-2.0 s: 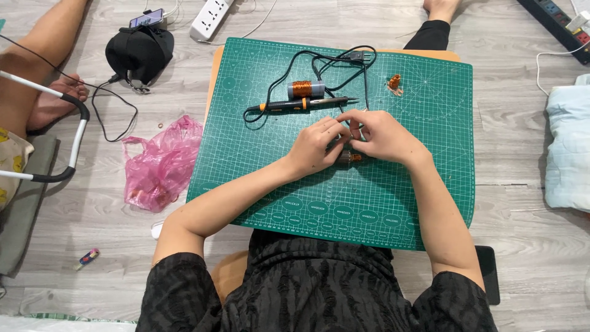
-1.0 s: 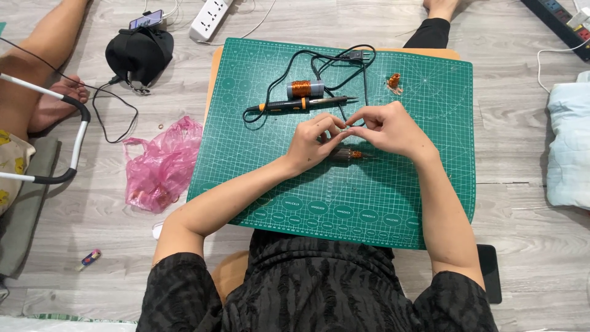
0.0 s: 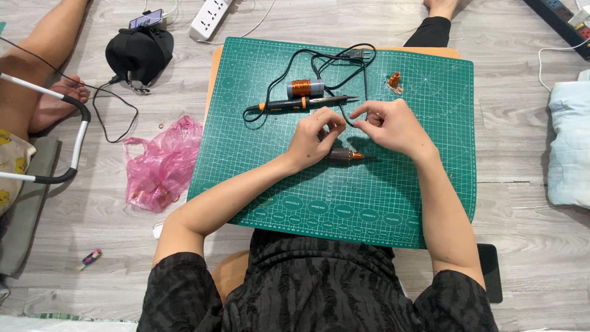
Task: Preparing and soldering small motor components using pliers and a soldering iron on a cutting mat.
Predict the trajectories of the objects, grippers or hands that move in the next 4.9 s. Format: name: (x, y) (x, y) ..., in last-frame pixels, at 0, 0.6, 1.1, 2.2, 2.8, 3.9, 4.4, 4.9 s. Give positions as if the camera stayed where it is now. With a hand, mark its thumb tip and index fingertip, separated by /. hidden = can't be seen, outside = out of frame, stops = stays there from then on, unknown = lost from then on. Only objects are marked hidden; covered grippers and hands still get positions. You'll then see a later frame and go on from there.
thin copper wire strand: (348, 125) (348, 131) (348, 131) (349, 131) (353, 123) (359, 116) (353, 122) (348, 125)
left hand: (341, 127)/(345, 125) (345, 132)/(333, 140) (343, 130)/(344, 129) (345, 134)/(344, 121) (335, 136)/(353, 120) (334, 137)/(355, 124) (335, 127)/(354, 119) (343, 127)/(347, 125)
right hand: (362, 126)/(354, 120) (359, 131)/(357, 130) (360, 132)/(359, 131) (359, 130)/(365, 131) (364, 122)/(359, 123) (370, 115)/(363, 107) (358, 122)/(356, 125) (358, 123)/(355, 124)

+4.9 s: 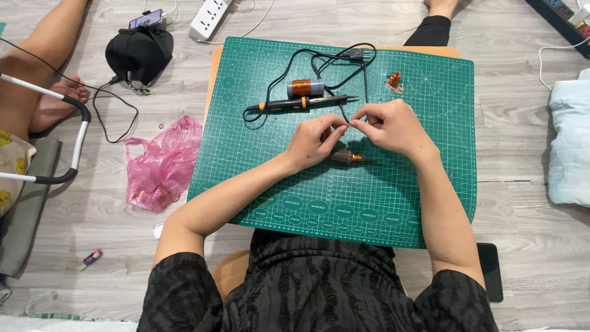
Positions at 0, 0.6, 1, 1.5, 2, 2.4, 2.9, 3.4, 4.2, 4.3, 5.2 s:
thin copper wire strand: (348, 124) (354, 120) (361, 114) (347, 136) (353, 128) (353, 123) (353, 129) stops
left hand: (343, 127)/(347, 125) (345, 133)/(348, 130) (346, 140)/(352, 129) (344, 139)/(349, 134) (345, 137)/(349, 132) (345, 142)/(346, 136) (344, 141)/(347, 135) stops
right hand: (359, 122)/(355, 124) (364, 106)/(363, 109) (375, 93)/(374, 99) (351, 137)/(345, 121) (357, 124)/(357, 124) (363, 105)/(363, 106) (371, 102)/(359, 109) (350, 127)/(350, 127) (358, 127)/(351, 124) (360, 129)/(348, 122) (355, 127)/(349, 120)

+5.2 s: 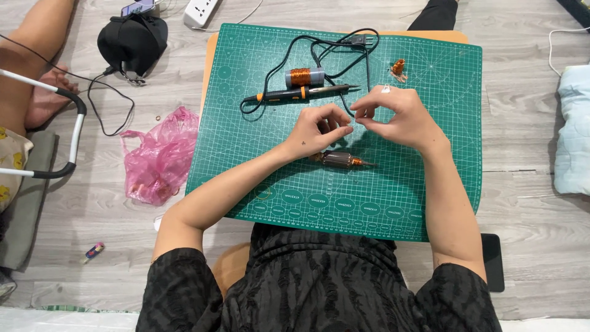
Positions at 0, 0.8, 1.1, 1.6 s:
right hand: (358, 117)/(352, 110) (355, 122)/(350, 116) (352, 127)/(346, 122) (358, 114)/(354, 113)

